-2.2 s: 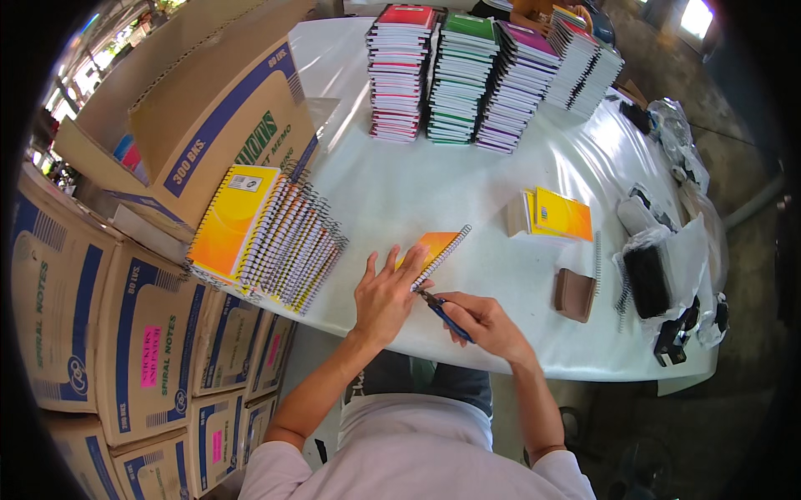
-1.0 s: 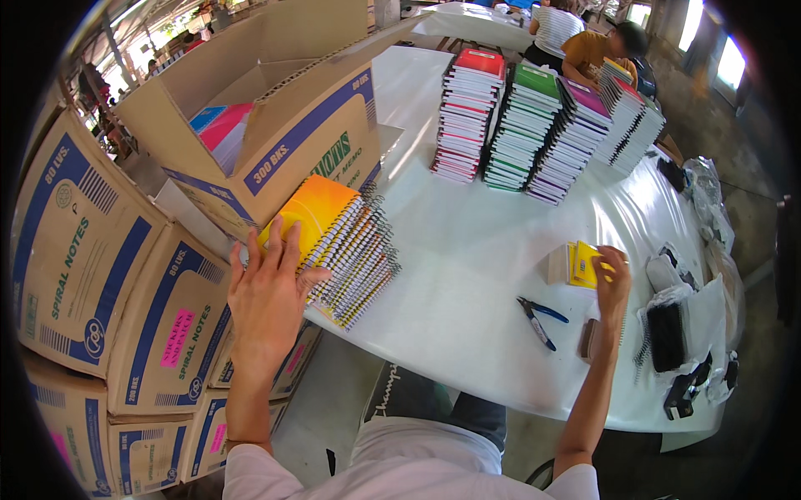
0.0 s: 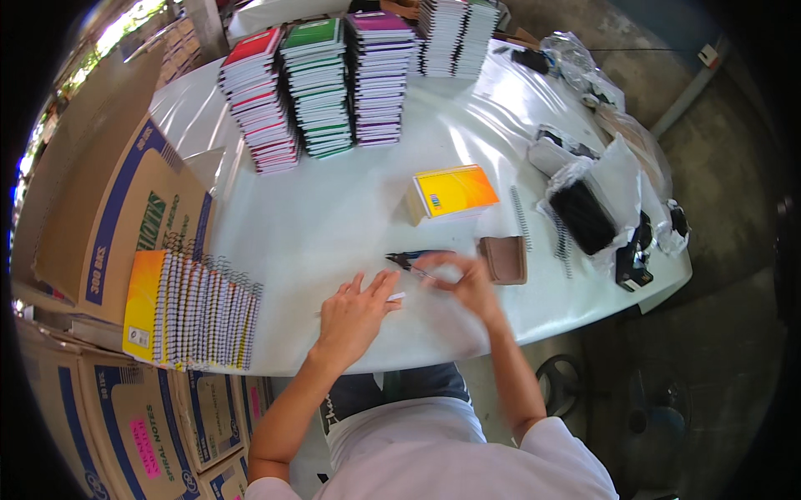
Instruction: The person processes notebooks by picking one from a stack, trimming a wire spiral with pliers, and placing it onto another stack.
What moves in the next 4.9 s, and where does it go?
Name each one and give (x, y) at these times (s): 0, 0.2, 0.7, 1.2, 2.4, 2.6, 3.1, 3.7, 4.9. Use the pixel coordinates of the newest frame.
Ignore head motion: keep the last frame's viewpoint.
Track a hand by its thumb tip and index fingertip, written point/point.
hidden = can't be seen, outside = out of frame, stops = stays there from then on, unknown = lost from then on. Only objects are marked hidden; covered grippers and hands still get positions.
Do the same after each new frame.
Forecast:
blue-handled pliers: (408, 260) (408, 260) (408, 260) (408, 260) (408, 260) (408, 260) (408, 260) (408, 260) (424, 260)
brown leather-like pad: (503, 260) (503, 260) (503, 260) (503, 260) (397, 283) (404, 288) (379, 282) (366, 289) (513, 266)
yellow-orange notebook: (382, 297) (396, 305) (387, 295) (377, 298) (370, 305) (370, 305) (360, 303) (367, 305) (350, 285)
wire spiral coil: (519, 219) (530, 207) (435, 285) (435, 290) (426, 305) (414, 296) (402, 301) (391, 305) (350, 278)
left hand: (395, 306)/(393, 270) (410, 309)/(410, 274) (402, 302)/(404, 265) (403, 303)/(404, 264) (385, 311)/(375, 249) (381, 310)/(372, 250) (365, 306)/(334, 240) (367, 309)/(327, 244) (348, 296)/(341, 269)
right hand: (424, 280)/(422, 266) (530, 205)/(536, 198) (431, 293)/(424, 281) (430, 294)/(422, 286) (430, 288)/(407, 283) (423, 291)/(402, 283) (406, 282)/(391, 279) (391, 288)/(379, 282) (442, 279)/(444, 252)

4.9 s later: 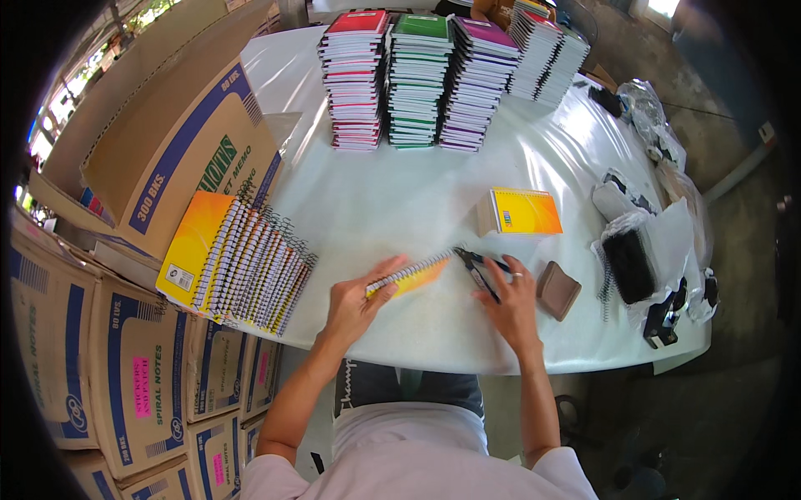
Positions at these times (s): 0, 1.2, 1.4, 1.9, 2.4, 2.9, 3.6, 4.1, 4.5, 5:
yellow-orange notebook: (408, 276) (202, 230) (296, 287) (188, 241) (193, 246) stops
yellow-orange notebook: (527, 212) (527, 212) (527, 212) (527, 212) (531, 213) (490, 259) (431, 309) (429, 314) (433, 311) (437, 304)
wire spiral coil: (411, 269) (222, 232) (320, 292) (169, 233) (171, 241) stops
wire spiral coil: hidden hidden hidden hidden hidden hidden hidden hidden (603, 274) (483, 301)
left hand: (401, 286)/(399, 258) (210, 305)/(189, 232) (240, 334)/(244, 241) (212, 308)/(204, 274) (217, 347)/(207, 314) (400, 296)/(366, 233) (444, 313)/(459, 278) (443, 317)/(454, 288) (442, 314)/(449, 281) (444, 315)/(457, 282)
right hand: (488, 290)/(498, 265) (449, 279)/(454, 244) (341, 290)/(331, 230) (254, 258)/(228, 254) (556, 211)/(561, 218) (526, 255)/(525, 252) (511, 287)/(510, 270) (609, 275)/(615, 270) (613, 266)/(614, 253) (481, 309)/(480, 294)

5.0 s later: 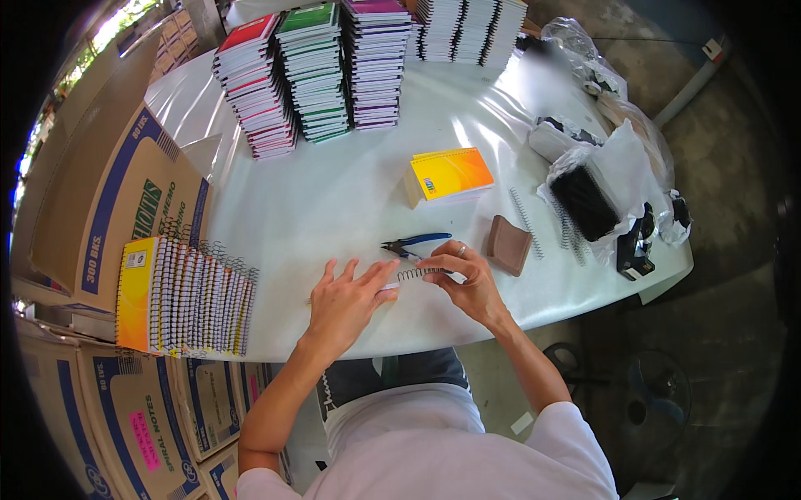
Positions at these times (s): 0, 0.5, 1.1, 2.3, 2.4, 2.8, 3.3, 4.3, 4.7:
blue-handled pliers: (412, 246) (412, 246) (412, 246) (412, 246) (412, 246) (412, 246) (412, 246) (412, 246) (367, 295)
brown leather-like pad: (508, 245) (508, 245) (508, 245) (377, 280) (378, 274) (358, 275) (365, 273) (507, 239) (507, 239)
yellow-orange notebook: (379, 287) (375, 290) (377, 303) (357, 300) (357, 296) (354, 296) (354, 292) (337, 264) (329, 253)
wire spiral coil: (425, 272) (424, 277) (437, 291) (417, 293) (416, 289) (401, 288) (391, 290) (345, 251) (339, 247)
left hand: (390, 296)/(394, 260) (394, 299)/(397, 261) (404, 312)/(406, 268) (368, 302)/(352, 238) (367, 301)/(353, 237) (361, 300)/(327, 229) (359, 298)/(306, 232) (329, 277)/(327, 246) (329, 278)/(316, 242)
right hand: (426, 281)/(419, 266) (423, 283)/(423, 274) (425, 300)/(419, 285) (401, 277)/(385, 271) (412, 269)/(386, 270) (390, 271)/(370, 272) (381, 278)/(359, 273) (455, 257)/(457, 227) (376, 304)/(363, 275)

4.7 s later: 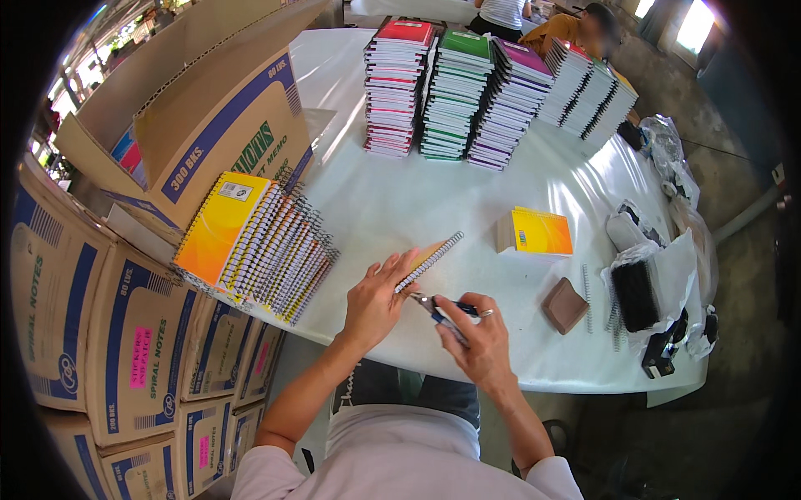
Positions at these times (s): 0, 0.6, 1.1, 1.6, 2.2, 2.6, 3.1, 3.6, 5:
blue-handled pliers: (444, 314) (471, 295) (495, 306) stops
brown leather-like pad: (564, 305) (564, 305) (564, 305) (564, 305) (564, 305) (564, 305) (564, 305) (564, 305) (487, 300)
yellow-orange notebook: (421, 264) (345, 227) (230, 216) stops
yellow-orange notebook: (542, 232) (542, 232) (542, 232) (552, 232) (448, 309) (461, 313) (462, 305) (457, 304) (453, 308)
wire spiral coil: (429, 261) (371, 236) (252, 230) (246, 231) stops
wire spiral coil: (587, 297) (587, 297) (587, 297) (587, 297) (587, 297) (591, 286) (505, 314) (522, 320) (501, 316)
left hand: (408, 286)/(412, 249) (332, 277)/(343, 215) (220, 290)/(211, 224) (371, 312)/(379, 270) (452, 316)/(455, 257) (471, 321)/(479, 289) (467, 316)/(480, 286) (468, 316)/(481, 286) (453, 321)/(464, 264)
right hand: (445, 324)/(446, 295) (469, 304)/(463, 284) (570, 236)/(582, 235) (571, 240)/(574, 241) (463, 318)/(464, 312) (590, 280)/(597, 276) (496, 316)/(493, 304) (493, 318)/(490, 305) (506, 313)/(484, 299)

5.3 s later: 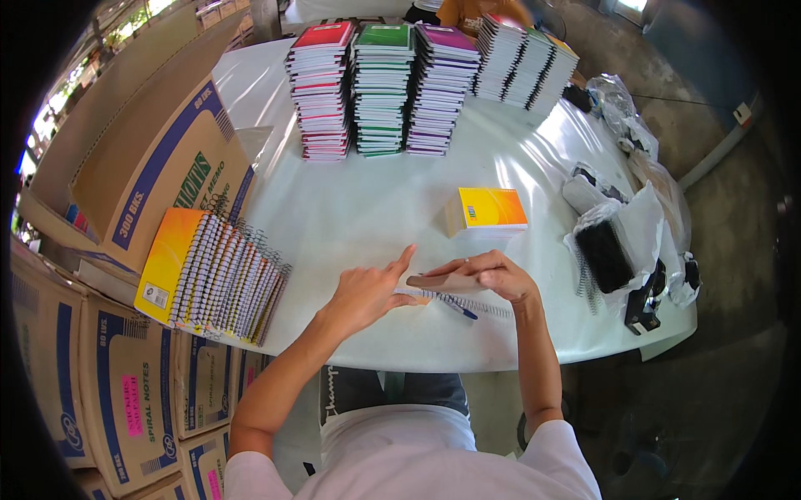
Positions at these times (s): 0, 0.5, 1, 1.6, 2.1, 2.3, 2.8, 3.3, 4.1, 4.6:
blue-handled pliers: (454, 300) (454, 300) (454, 300) (454, 300) (454, 300) (438, 279) (391, 318) (446, 276) (452, 280) (452, 280)
brown leather-like pad: (443, 282) (422, 279) (412, 275) (403, 277) (519, 276) stops
yellow-orange notebook: (403, 296) (398, 293) (396, 291) (404, 294) (382, 264) (384, 263) (370, 263) (167, 232) (167, 253) (165, 258)
wire spiral coil: (467, 302) (449, 297) (436, 299) (418, 294) (383, 255) (387, 255) (377, 262) (176, 241) (147, 250) (145, 253)
left hand: (416, 307)/(412, 244) (399, 295)/(401, 238) (398, 297)/(377, 231) (396, 294)/(372, 233) (366, 277)/(362, 245) (372, 282)/(364, 248) (372, 289)/(367, 250) (173, 296)/(147, 241) (188, 325)/(174, 282) (198, 349)/(184, 319)
right hand: (459, 290)/(436, 283) (449, 275)/(433, 276) (446, 274)/(423, 277) (426, 275)/(413, 272) (487, 295)/(494, 268) (437, 298)/(436, 271) (390, 328)/(378, 302) (453, 278)/(444, 263) (215, 282)/(197, 267) (519, 211)/(526, 213)

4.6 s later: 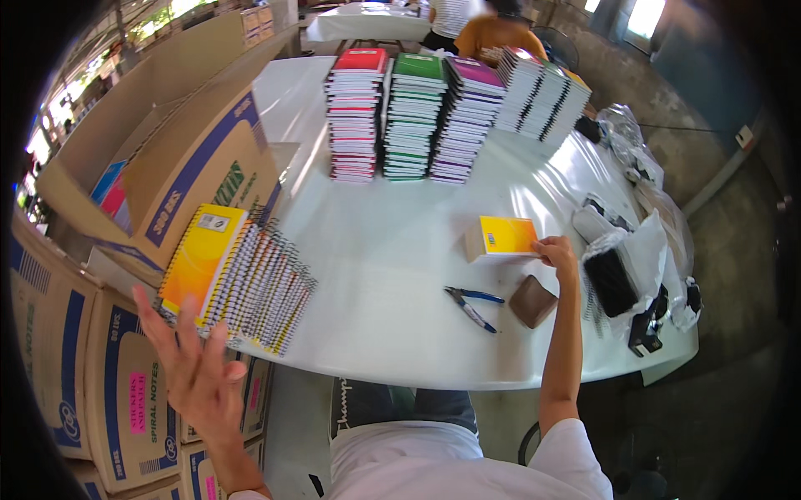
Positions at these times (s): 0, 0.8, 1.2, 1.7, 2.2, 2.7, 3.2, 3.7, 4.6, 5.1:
brown leather-like pad: (532, 301) (532, 301) (532, 301) (532, 301) (532, 301) (532, 301) (532, 301) (532, 301) (532, 300) (459, 319)
yellow-orange notebook: (509, 235) (414, 327) (418, 326) (429, 327) (428, 331) (429, 330) (428, 328) (434, 323) (420, 332) (416, 327)
wire spiral coil: hidden hidden hidden hidden hidden (588, 296) (567, 288) (481, 319) (485, 342) (478, 335)
left hand: (237, 350)/(225, 319) (401, 324)/(372, 265) (403, 333)/(374, 274) (442, 333)/(451, 301) (442, 333)/(451, 303) (441, 335)/(450, 305) (443, 334)/(450, 303) (442, 331)/(456, 300) (445, 348)/(457, 316) (427, 338)/(429, 283)
right hand: (533, 240)/(539, 242) (432, 332)/(439, 315) (434, 331)/(442, 318) (514, 299)/(520, 289) (586, 289)/(593, 285) (601, 290)/(606, 287) (562, 294)/(563, 279) (475, 325)/(471, 316) (513, 328)/(511, 302) (476, 325)/(456, 314)

